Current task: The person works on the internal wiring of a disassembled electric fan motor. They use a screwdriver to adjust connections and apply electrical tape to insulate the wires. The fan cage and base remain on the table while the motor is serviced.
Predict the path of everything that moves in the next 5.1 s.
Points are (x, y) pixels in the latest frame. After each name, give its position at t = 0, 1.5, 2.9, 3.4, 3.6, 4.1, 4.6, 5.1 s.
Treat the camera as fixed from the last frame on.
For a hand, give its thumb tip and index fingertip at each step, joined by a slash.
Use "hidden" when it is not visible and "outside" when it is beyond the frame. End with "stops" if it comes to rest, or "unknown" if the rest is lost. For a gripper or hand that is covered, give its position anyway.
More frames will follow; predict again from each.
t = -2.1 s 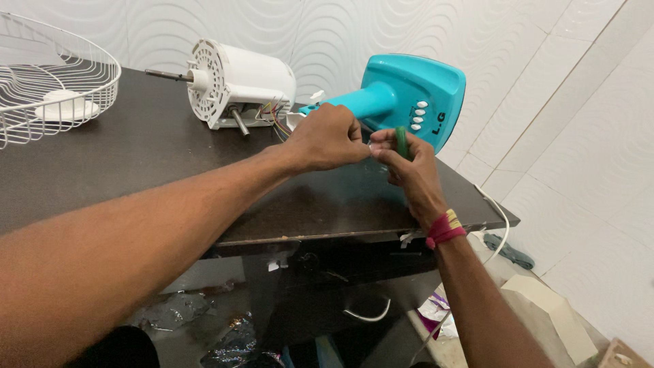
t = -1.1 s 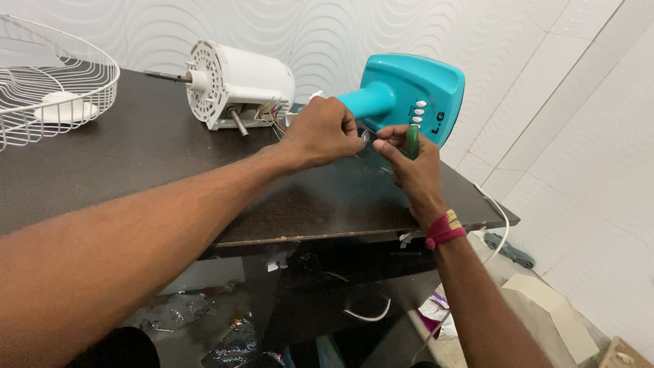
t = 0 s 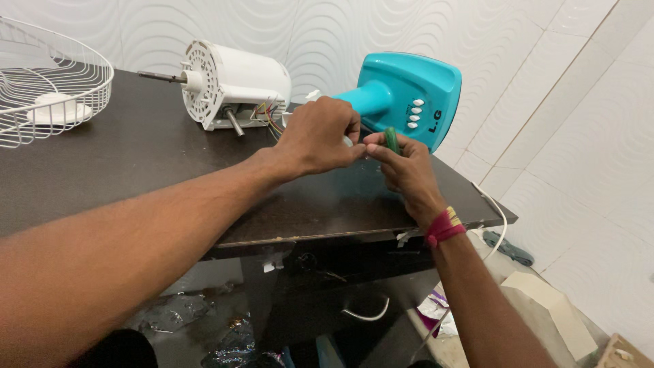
green screwdriver: (393, 146) (375, 150) (363, 154) (383, 148) (380, 133) (370, 133) (368, 132) (348, 146)
small roll of clear tape: (349, 141) (321, 137) (322, 134) (325, 136) (328, 138) (321, 149) (312, 146) (309, 163)
left hand: (360, 149)/(347, 144) (342, 139)/(332, 138) (344, 127)/(331, 132) (345, 130)/(330, 134) (344, 134)/(334, 137) (339, 143)/(322, 146) (330, 142)/(310, 150) (324, 161)/(296, 158)
right hand: (370, 145)/(367, 142) (366, 157)/(362, 164) (346, 179)/(358, 176) (361, 164)/(359, 159) (363, 136)/(356, 148) (350, 139)/(349, 145) (358, 141)/(352, 148) (334, 162)/(344, 167)

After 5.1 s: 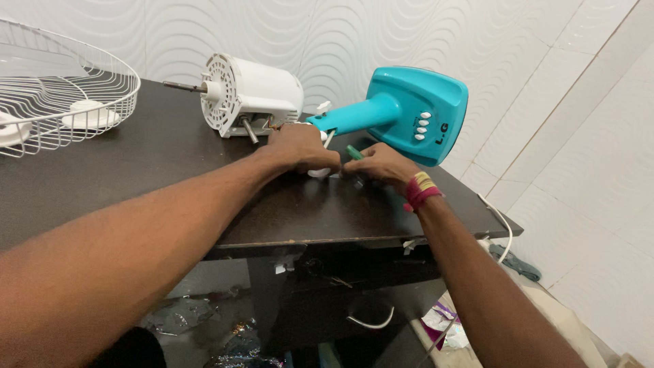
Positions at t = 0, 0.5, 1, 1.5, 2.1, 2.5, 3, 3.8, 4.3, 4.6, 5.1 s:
green screwdriver: (357, 155) (366, 153) (371, 143) (366, 147) (353, 143) (393, 150) (362, 151) (360, 159) (373, 145) (388, 143) (371, 151)
small roll of clear tape: (320, 171) (321, 161) (320, 166) (319, 165) (313, 157) (322, 154) (332, 159) (309, 173) (308, 175) (310, 173) (306, 158)
left hand: (334, 169)/(308, 166) (338, 160)/(320, 166) (337, 160)/(318, 164) (336, 159)/(313, 165) (331, 152)/(315, 159) (336, 146)/(325, 163) (346, 150)/(334, 162) (329, 176)/(303, 174) (328, 181)/(302, 177) (328, 177)/(299, 172) (322, 154)/(309, 159)
right hand: (343, 170)/(352, 175) (348, 174)/(361, 164) (383, 126)/(372, 139) (370, 136)/(366, 143) (352, 139)/(353, 142) (386, 131)/(377, 136) (348, 161)/(351, 172) (341, 178)/(357, 186) (352, 152)/(367, 157) (396, 119)/(380, 139) (373, 133)/(363, 153)

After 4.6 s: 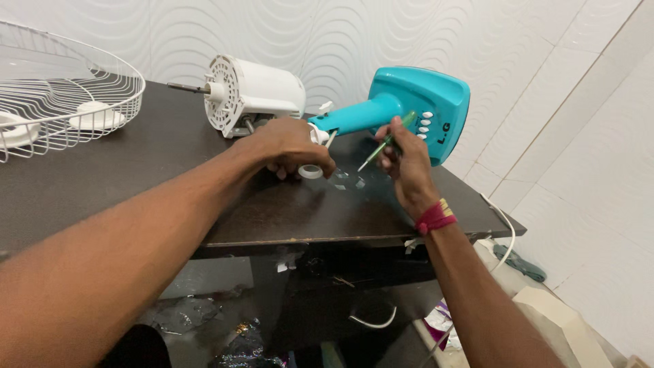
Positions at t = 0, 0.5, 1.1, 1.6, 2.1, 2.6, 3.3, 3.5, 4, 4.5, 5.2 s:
green screwdriver: (387, 141) (370, 148) (363, 148) (368, 141) (379, 147) (360, 161) (358, 159) (360, 159) (365, 146) (364, 156) (361, 162)
small roll of clear tape: (310, 171) (305, 156) (307, 159) (325, 168) (327, 175) (315, 170) (319, 174) (319, 175) (321, 164) (320, 164) (320, 172)
left hand: (328, 175)/(299, 170) (321, 152)/(309, 157) (329, 154)/(314, 161) (323, 152)/(318, 160) (321, 170)/(326, 168) (326, 163)/(318, 164) (331, 179)/(326, 175) (333, 178)/(326, 174) (340, 168)/(329, 166) (332, 158)/(322, 162) (333, 171)/(320, 171)
right hand: (395, 117)/(379, 137) (373, 131)/(363, 151) (363, 139)/(361, 148) (355, 152)/(346, 152) (355, 156)/(349, 153) (327, 179)/(334, 163) (337, 165)/(335, 164) (339, 163)/(336, 164) (352, 147)/(343, 160) (346, 166)/(345, 170) (336, 177)/(343, 176)

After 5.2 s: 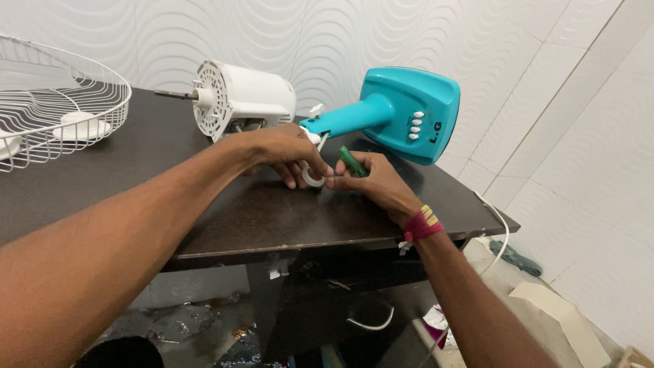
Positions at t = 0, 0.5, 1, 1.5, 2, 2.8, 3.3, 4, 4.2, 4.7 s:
green screwdriver: (355, 165) (352, 165) (351, 166) (350, 165) (377, 148) (339, 152) (363, 145) (369, 150) (369, 150) (360, 156)
small roll of clear tape: (314, 176) (315, 176) (313, 174) (307, 160) (307, 164) (301, 156) (301, 151) (320, 156) (321, 158) (317, 155)
left hand: (326, 175)/(314, 175) (324, 172)/(316, 175) (322, 174)/(319, 178) (313, 173)/(310, 171) (312, 181)/(305, 177) (311, 172)/(291, 172) (316, 142)/(313, 162) (338, 151)/(330, 163) (336, 153)/(329, 164) (325, 164)/(303, 159)
right hand: (330, 181)/(337, 179) (336, 189)/(333, 178) (328, 196)/(339, 182) (328, 197)/(344, 182) (391, 120)/(367, 137) (334, 146)/(334, 153) (371, 127)/(359, 142) (339, 154)/(344, 157) (342, 155)/(343, 162) (348, 163)/(348, 178)

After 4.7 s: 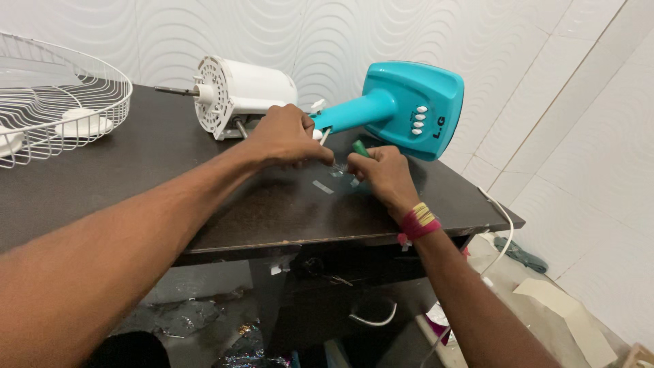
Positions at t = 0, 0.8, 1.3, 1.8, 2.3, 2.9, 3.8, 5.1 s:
green screwdriver: (363, 152) (374, 146) (364, 143) (368, 142) (375, 143) (374, 144) (356, 150) (349, 149)
small roll of clear tape: (319, 151) (313, 147) (304, 157) (308, 160) (314, 156) (317, 156) (312, 163) (314, 164)
left hand: (327, 160)/(305, 155) (329, 166)/(309, 173) (325, 146)/(308, 159) (325, 153)/(308, 167) (331, 183)/(302, 163) (324, 177)/(304, 162) (322, 142)/(302, 168) (324, 145)/(306, 163)
right hand: (350, 160)/(350, 175) (350, 157)/(370, 159) (379, 126)/(364, 141) (376, 129)/(372, 138) (379, 132)/(378, 139) (377, 133)/(376, 139) (358, 138)/(359, 148) (345, 142)/(350, 151)

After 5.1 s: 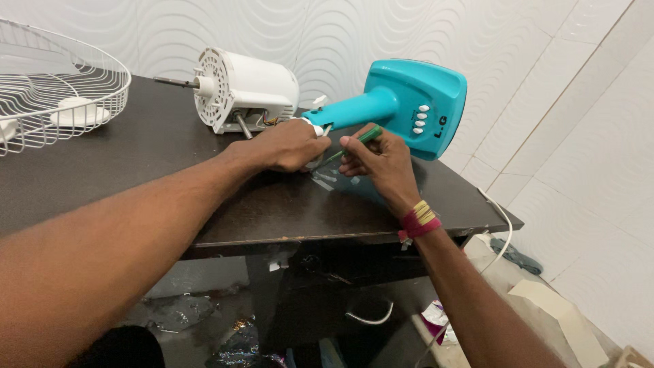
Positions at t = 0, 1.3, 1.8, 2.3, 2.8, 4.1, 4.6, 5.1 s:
green screwdriver: (350, 146) (402, 140) (388, 142) (413, 164) (418, 168) hidden (420, 178) (420, 178)
small roll of clear tape: (314, 160) (328, 132) (347, 128) (392, 174) stops
left hand: (325, 142)/(306, 160) (334, 136)/(340, 102) (343, 137)/(359, 84) (325, 128)/(328, 115) (289, 123)/(287, 116) (274, 122)/(273, 117) (269, 126)/(264, 116) (280, 136)/(267, 122)
right hand: (346, 139)/(351, 148) (404, 117)/(389, 126) (357, 134)/(356, 140) (392, 181)/(397, 174) (414, 177)/(411, 160) (351, 117)/(354, 114) (296, 121)/(303, 104) (295, 116)/(307, 93)

